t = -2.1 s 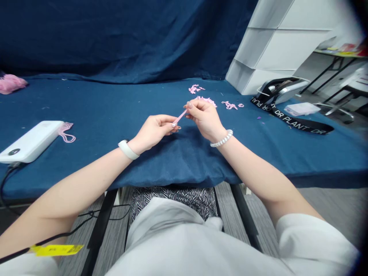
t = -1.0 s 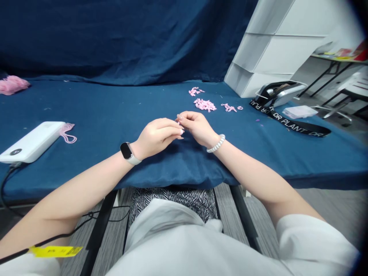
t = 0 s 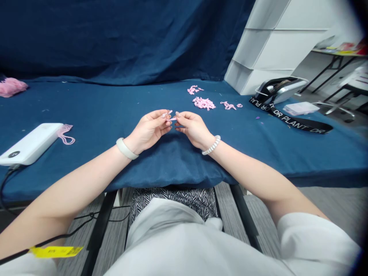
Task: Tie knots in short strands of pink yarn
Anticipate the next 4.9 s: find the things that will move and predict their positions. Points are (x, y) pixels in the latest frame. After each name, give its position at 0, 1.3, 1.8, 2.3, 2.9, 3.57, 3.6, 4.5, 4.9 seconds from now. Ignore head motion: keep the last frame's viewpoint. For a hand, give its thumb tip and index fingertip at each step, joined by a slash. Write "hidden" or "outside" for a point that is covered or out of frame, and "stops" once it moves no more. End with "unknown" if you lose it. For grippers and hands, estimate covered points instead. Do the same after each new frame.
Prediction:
short pink yarn strand: (172, 117) (173, 128) (174, 124) (172, 120) (171, 120) (171, 122) (171, 122) (172, 139) (172, 146)
left hand: (171, 116)/(168, 114) (179, 131)/(174, 129) (176, 125)/(171, 125) (175, 121)/(168, 121) (172, 119)/(168, 120) (175, 122)/(167, 122) (175, 122)/(167, 123) (175, 136)/(172, 137) (174, 124)/(172, 133)
right hand: (172, 115)/(176, 121) (167, 124)/(170, 120) (169, 114)/(173, 129) (171, 116)/(177, 123) (174, 122)/(173, 125) (170, 127)/(175, 118) (171, 126)/(175, 118) (173, 143)/(172, 140) (174, 147)/(176, 147)

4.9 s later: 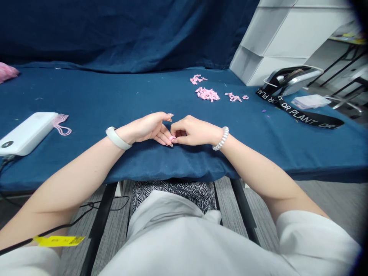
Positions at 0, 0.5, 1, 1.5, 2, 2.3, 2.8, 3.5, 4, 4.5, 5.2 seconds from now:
short pink yarn strand: (173, 139) (173, 136) (176, 119) (179, 119) (180, 119) (180, 119) (179, 120) (174, 113) (177, 108) (177, 108) (174, 112)
left hand: (176, 115)/(173, 125) (176, 117)/(173, 128) (180, 120)/(174, 120) (180, 121)/(177, 118) (181, 122)/(179, 119) (180, 123)/(180, 120) (179, 122)/(178, 121) (176, 114)/(173, 115) (175, 110)/(170, 111) (173, 110)/(169, 111) (173, 115)/(172, 115)
right hand: (175, 140)/(177, 140) (173, 138)/(180, 140) (175, 123)/(180, 124) (174, 122)/(179, 122) (175, 122)/(179, 121) (175, 123)/(179, 122) (174, 123)/(178, 123) (174, 112)/(176, 113) (179, 100)/(183, 111) (181, 95)/(180, 110) (173, 112)/(181, 118)

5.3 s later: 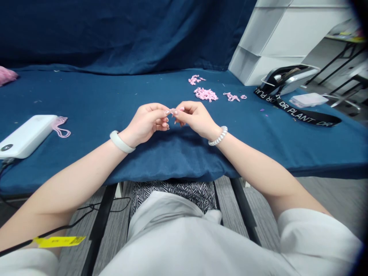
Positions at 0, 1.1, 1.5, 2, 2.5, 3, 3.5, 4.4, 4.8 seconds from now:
short pink yarn strand: (172, 111) (172, 111) (172, 115) (171, 115) (170, 114) (173, 111) (175, 106) (200, 74) (201, 79)
left hand: (170, 114)/(169, 114) (173, 111)/(168, 113) (171, 113)/(168, 115) (173, 112)/(167, 117) (170, 108)/(165, 113) (171, 107)/(167, 115) (174, 113)/(169, 121) (174, 117)/(170, 126) (176, 120)/(172, 129)
right hand: (171, 111)/(177, 118) (172, 107)/(174, 119) (166, 119)/(174, 123) (165, 120)/(174, 123) (167, 117)/(171, 118) (171, 113)/(174, 114) (174, 109)/(177, 110) (200, 76)/(201, 79) (205, 82)/(208, 72)

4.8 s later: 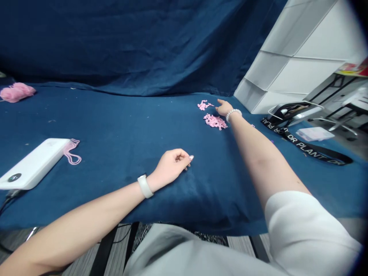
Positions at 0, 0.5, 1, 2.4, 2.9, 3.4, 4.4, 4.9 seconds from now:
short pink yarn strand: (71, 153) (71, 153) hidden hidden hidden (87, 139) (187, 138) (189, 130)
left hand: (194, 157)/(189, 164) (190, 162)/(190, 163) (137, 151)/(134, 150) unknown
right hand: (215, 110)/(217, 101) (189, 143)/(189, 123) (179, 156)/(175, 148) (180, 157)/(175, 148) (180, 156)/(175, 148) (180, 156)/(175, 147) (194, 143)/(192, 147) (207, 132)/(207, 136)

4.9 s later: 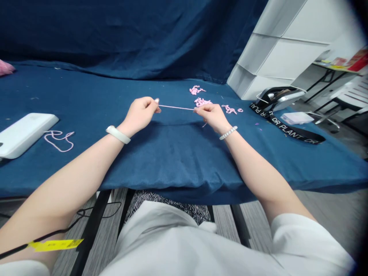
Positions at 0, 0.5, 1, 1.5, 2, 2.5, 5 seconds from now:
short pink yarn strand: (177, 108) (165, 107) (189, 114) (180, 124) (185, 123) (178, 146) (177, 149)
left hand: (160, 100)/(159, 112) (126, 64)/(145, 84) (171, 108)/(173, 109) (171, 112)/(172, 110) (169, 112)/(168, 115) (166, 120)/(158, 124) (171, 156)/(166, 156)
right hand: (194, 109)/(194, 114) (189, 120)/(196, 125) (233, 79)/(204, 90) (204, 93)/(192, 100) (208, 94)/(205, 87) (205, 148)/(202, 147) unknown

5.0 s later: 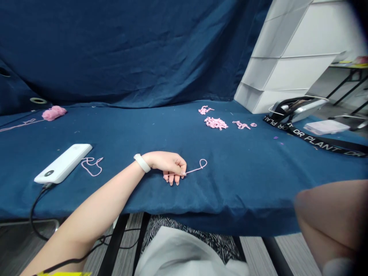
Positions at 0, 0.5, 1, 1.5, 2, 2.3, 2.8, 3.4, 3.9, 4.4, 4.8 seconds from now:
short pink yarn strand: (193, 170) (192, 172) (187, 173) (185, 173) (189, 168) (190, 166) (190, 167) (189, 167) (191, 167) (190, 166) (188, 150)
left hand: (187, 177)/(182, 178) (188, 177)/(183, 178) (193, 163)/(186, 165) (190, 155)/(186, 158) (189, 144)/(189, 143) (192, 146)/(191, 146) (193, 145)/(192, 144) (194, 145)/(192, 142) (194, 144)/(194, 142) (191, 140)/(190, 144) (182, 131)/(178, 136)

